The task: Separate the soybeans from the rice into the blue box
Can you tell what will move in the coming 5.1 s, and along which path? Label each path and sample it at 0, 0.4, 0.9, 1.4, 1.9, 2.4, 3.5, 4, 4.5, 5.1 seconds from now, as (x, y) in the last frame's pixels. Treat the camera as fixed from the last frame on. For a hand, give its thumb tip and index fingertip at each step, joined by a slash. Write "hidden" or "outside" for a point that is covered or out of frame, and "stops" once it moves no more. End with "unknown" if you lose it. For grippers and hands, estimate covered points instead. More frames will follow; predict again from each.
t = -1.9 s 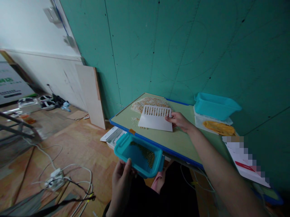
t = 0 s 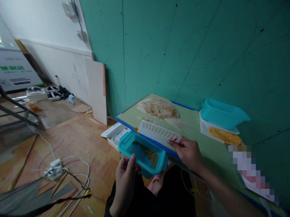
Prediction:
small blue plastic box: (142, 153) (135, 152) stops
white slotted plastic scraper: (159, 134) (158, 115) (156, 116) (158, 118) (161, 122) (164, 124) (157, 124) (155, 125) (154, 125) (152, 124)
left hand: (135, 156)/(133, 163) (126, 154)/(124, 160) (126, 154)/(124, 162) (125, 155)/(124, 162) (125, 155)/(123, 162) (125, 155)/(123, 162) (126, 155)/(125, 162) stops
right hand: (170, 141)/(168, 142) (165, 119)/(165, 119) (163, 120)/(163, 120) (166, 122)/(166, 122) (169, 125)/(169, 125) (172, 129)/(171, 127) (165, 127)/(165, 127) (164, 128)/(163, 128) (164, 130)/(163, 130) (161, 132)/(160, 131)

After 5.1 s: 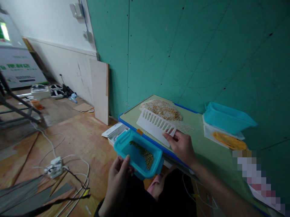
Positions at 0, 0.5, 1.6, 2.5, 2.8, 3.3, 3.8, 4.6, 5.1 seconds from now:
small blue plastic box: (138, 154) (138, 154) (133, 147) stops
white slotted plastic scraper: (156, 127) (148, 129) (153, 121) (150, 122) (149, 122) (148, 126) (149, 126) (161, 126) (155, 124)
left hand: (129, 157)/(128, 163) (129, 157)/(128, 163) (124, 149)/(123, 154) stops
right hand: (164, 134)/(163, 134) (159, 139)/(158, 139) (161, 127)/(161, 128) (159, 128)/(159, 130) (157, 128)/(158, 129) (156, 131)/(155, 132) (156, 134)/(155, 134) (170, 135)/(170, 134) (164, 131)/(164, 132)

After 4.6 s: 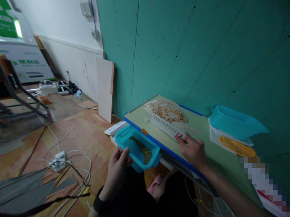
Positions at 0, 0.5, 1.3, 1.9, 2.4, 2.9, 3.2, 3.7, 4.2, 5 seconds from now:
small blue plastic box: (138, 147) (136, 147) (133, 144) (134, 152) (137, 149) (137, 149) (137, 149) (149, 160) (146, 158) (144, 155)
white slotted plastic scraper: (167, 127) (161, 125) (152, 132) (132, 120) (152, 126) (179, 133) (189, 131) (192, 128) (180, 121) (171, 112)
left hand: (130, 147)/(128, 154) (128, 147)/(127, 153) (126, 145)/(124, 150) (130, 153)/(126, 159) (130, 155)/(128, 159) (132, 154)/(128, 161) (131, 155)/(128, 161) (142, 162)/(139, 167) (139, 161)/(137, 164) (137, 158)/(135, 163)
right hand: (176, 136)/(176, 136) (170, 133)/(170, 133) (164, 141)/(162, 140) (138, 132)/(136, 125) (163, 139)/(160, 134) (195, 147)/(189, 143) (202, 141)/(198, 140) (203, 136)/(200, 135) (187, 128)/(187, 131) (176, 117)/(177, 121)

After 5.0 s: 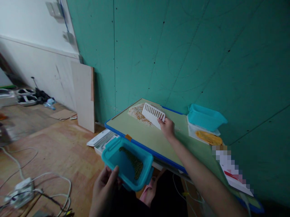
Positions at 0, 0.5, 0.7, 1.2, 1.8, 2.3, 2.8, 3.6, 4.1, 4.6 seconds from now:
white slotted plastic scraper: (153, 115) (153, 116) (150, 116) (146, 116) (144, 113) (143, 114) (144, 114) (143, 114) (142, 115) (143, 117)
right hand: (158, 119)/(160, 123) (159, 119)/(159, 121) (156, 120)/(157, 123) (153, 121)/(152, 120) (150, 117)/(150, 118) (149, 117)/(150, 119) (150, 117)/(150, 119) (149, 118)/(149, 118) (149, 119)/(149, 119) (149, 120)/(149, 121)

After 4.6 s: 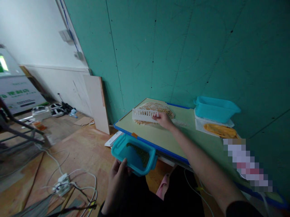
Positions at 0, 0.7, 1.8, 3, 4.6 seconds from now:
white slotted plastic scraper: (146, 116) (142, 113) (139, 117) (138, 119) (139, 116)
left hand: (127, 158)/(126, 162) (123, 159)/(123, 162) (123, 159)/(122, 163) (123, 159)/(122, 163) (124, 152)/(123, 157)
right hand: (152, 118)/(153, 119) (148, 116)/(150, 118) (145, 120)/(146, 121) stops

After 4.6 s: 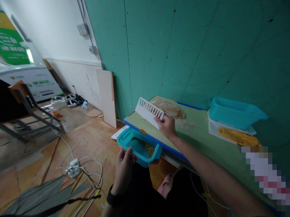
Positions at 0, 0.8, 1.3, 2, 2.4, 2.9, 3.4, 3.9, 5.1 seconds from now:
white slotted plastic scraper: (149, 112) (149, 112) (147, 113) (145, 115) (143, 117) (141, 122) (152, 111) (151, 112) (148, 115)
left hand: (133, 147)/(132, 151) (132, 153)/(133, 156) (132, 153)/(133, 157) (131, 153)/(132, 156) (127, 146)/(126, 150) (129, 144)/(128, 147) (131, 145)/(129, 149) (132, 153)/(131, 158) (132, 153)/(133, 157)
right hand: (155, 118)/(155, 119) (154, 117)/(154, 117) (153, 117)/(153, 117) (152, 118)/(151, 118) (150, 119)/(150, 119) (149, 127)/(149, 128) (157, 116)/(157, 116) (157, 115)/(157, 116) (155, 117)/(155, 117)

